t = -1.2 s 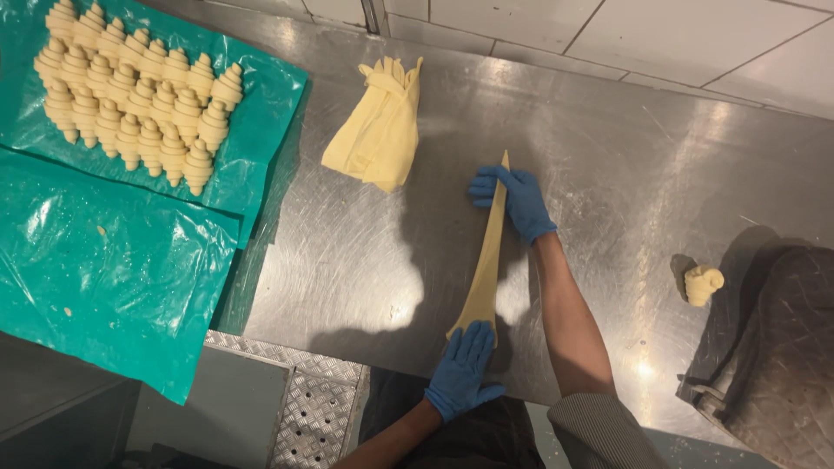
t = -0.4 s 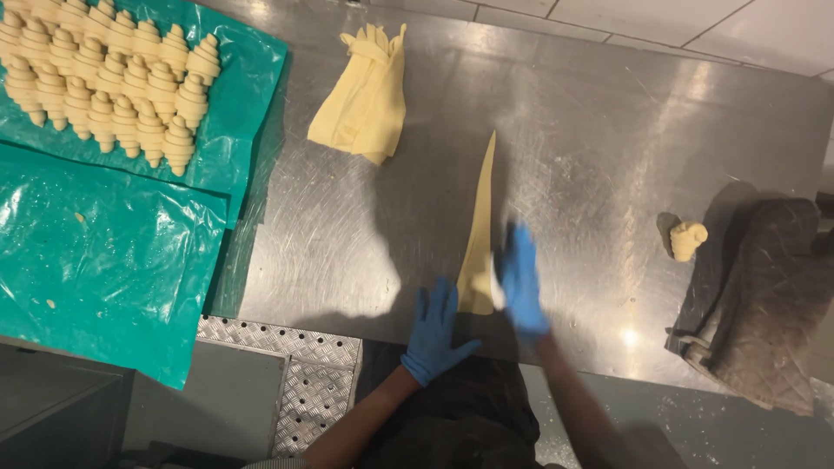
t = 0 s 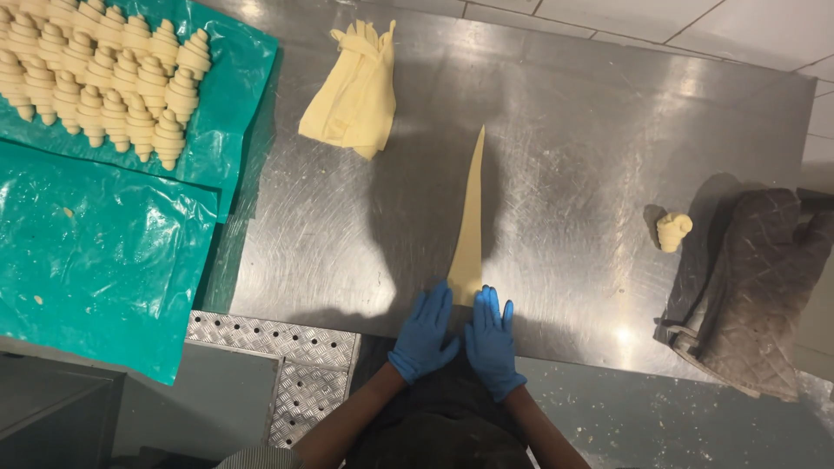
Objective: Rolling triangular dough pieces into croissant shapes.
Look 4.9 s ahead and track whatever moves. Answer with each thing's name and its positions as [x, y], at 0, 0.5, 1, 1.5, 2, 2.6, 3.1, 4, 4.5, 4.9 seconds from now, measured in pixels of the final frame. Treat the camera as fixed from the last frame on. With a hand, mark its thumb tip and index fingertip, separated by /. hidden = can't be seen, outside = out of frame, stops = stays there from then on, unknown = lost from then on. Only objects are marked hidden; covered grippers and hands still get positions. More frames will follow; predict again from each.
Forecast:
triangular croissant dough piece: [468, 248] [466, 249] [469, 240] [469, 238] [468, 233] [466, 236] [470, 221] [480, 241] [494, 251] [498, 255]
left hand: [458, 340]/[446, 292] [461, 368]/[450, 309] [470, 360]/[460, 290] [471, 344]/[461, 283] [472, 311]/[463, 260] [456, 273]/[457, 257] [469, 261]/[486, 232] [474, 251]/[482, 230] [481, 259]/[493, 242] [489, 263]/[502, 246]
right hand: [467, 326]/[483, 296] [451, 347]/[460, 313] [443, 332]/[466, 292] [457, 318]/[466, 285] [466, 291]/[470, 267] [470, 279]/[475, 262] [477, 262]/[482, 242] [488, 256]/[489, 199] [511, 267]/[513, 211] [511, 272]/[513, 218]

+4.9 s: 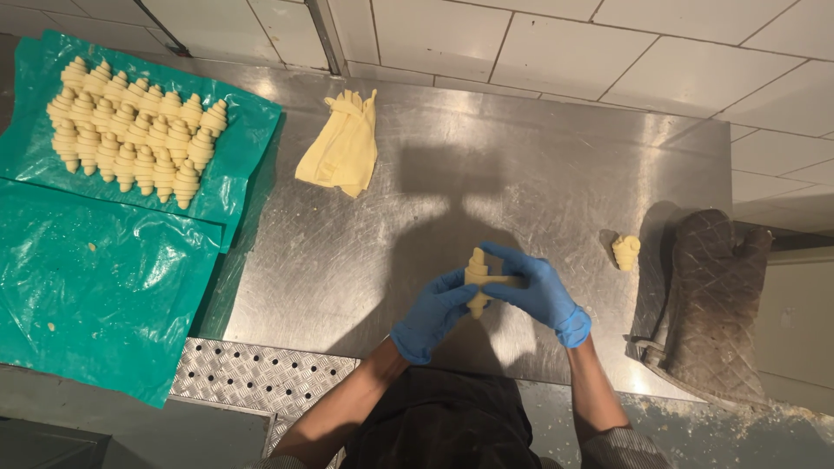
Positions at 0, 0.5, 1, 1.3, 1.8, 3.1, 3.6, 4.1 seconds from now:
triangular croissant dough piece: [477, 279] [490, 281] [496, 279] [501, 276] [507, 267] [81, 176] [65, 167] [62, 143]
left hand: [469, 287]/[481, 273] [475, 287]/[488, 271] [485, 281]/[498, 268] [492, 278]/[507, 265] [500, 272]/[511, 252] [93, 193]/[71, 176] [76, 176]/[56, 160] [66, 157]/[41, 138]
right hand: [488, 292]/[486, 244] [504, 288]/[501, 243] [513, 282]/[512, 239] [519, 275]/[520, 235] [523, 267]/[525, 230] [411, 262]/[408, 237] [435, 273]/[430, 256] [373, 217]/[392, 175]

